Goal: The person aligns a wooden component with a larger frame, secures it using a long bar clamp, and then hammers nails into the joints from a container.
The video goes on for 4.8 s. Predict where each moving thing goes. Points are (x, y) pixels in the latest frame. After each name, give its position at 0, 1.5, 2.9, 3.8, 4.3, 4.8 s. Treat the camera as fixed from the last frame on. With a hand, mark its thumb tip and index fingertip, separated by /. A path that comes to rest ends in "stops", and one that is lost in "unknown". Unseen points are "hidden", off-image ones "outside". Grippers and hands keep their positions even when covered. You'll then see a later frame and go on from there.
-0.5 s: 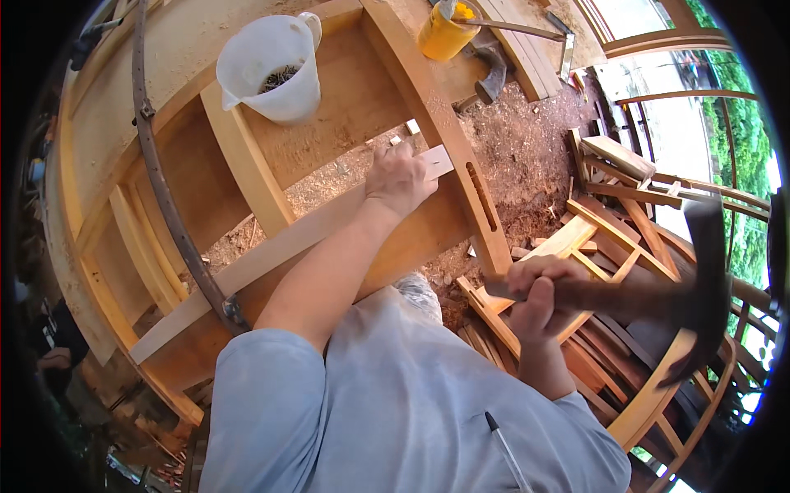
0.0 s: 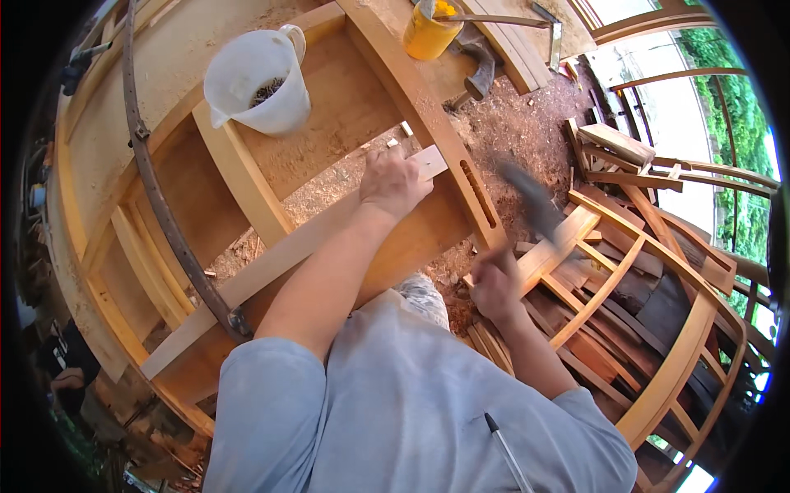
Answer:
claw hammer with wooden handle: (523, 229) (479, 186) (506, 203) (506, 193) (494, 203) (494, 215)
left hand: (427, 178)/(410, 166) (422, 169)/(409, 154) (287, 279)/(261, 281) (413, 194)/(384, 192) (398, 124)/(394, 141) (367, 161)/(344, 183)
right hand: (480, 254)/(479, 256) (469, 218)/(473, 217) (495, 227)/(503, 232) (488, 228)/(497, 221) (486, 233)/(488, 223) (489, 242)/(491, 236)

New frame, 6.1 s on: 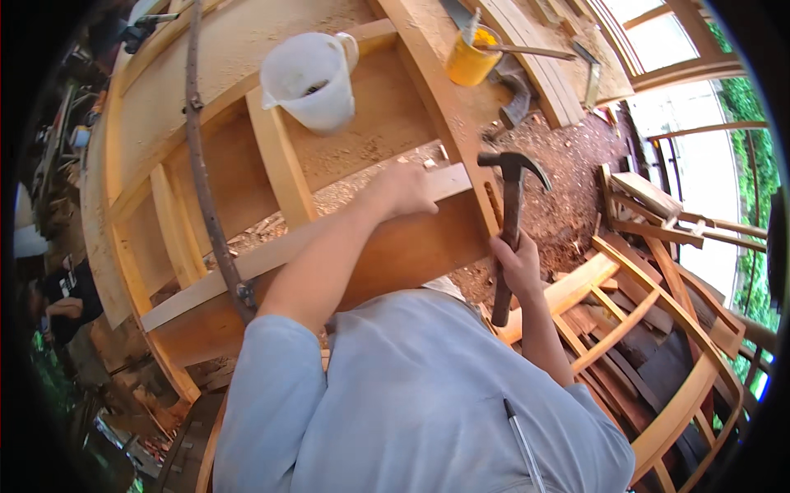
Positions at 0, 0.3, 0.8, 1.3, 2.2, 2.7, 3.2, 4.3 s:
claw hammer with wooden handle: (511, 224) (511, 223) (497, 223) (499, 215) (510, 211) (425, 143) (424, 183) (255, 344)
small bunch of nails: hidden hidden hidden hidden (280, 58) (375, 130) (378, 197) hidden
left hand: (430, 208)/(415, 180) (331, 50)/(334, 54) (330, 108)/(331, 107) (341, 121)/(342, 118) (272, 68)/(271, 66) (359, 130)/(360, 122) (378, 201)/(376, 192) (235, 358)/(240, 362)
right hand: (494, 236)/(497, 241) (494, 234)/(498, 236) (482, 238)/(484, 237) (483, 231)/(484, 230) (484, 232)/(489, 230) (401, 136)/(387, 115) (390, 187)/(383, 187) (246, 356)/(251, 352)

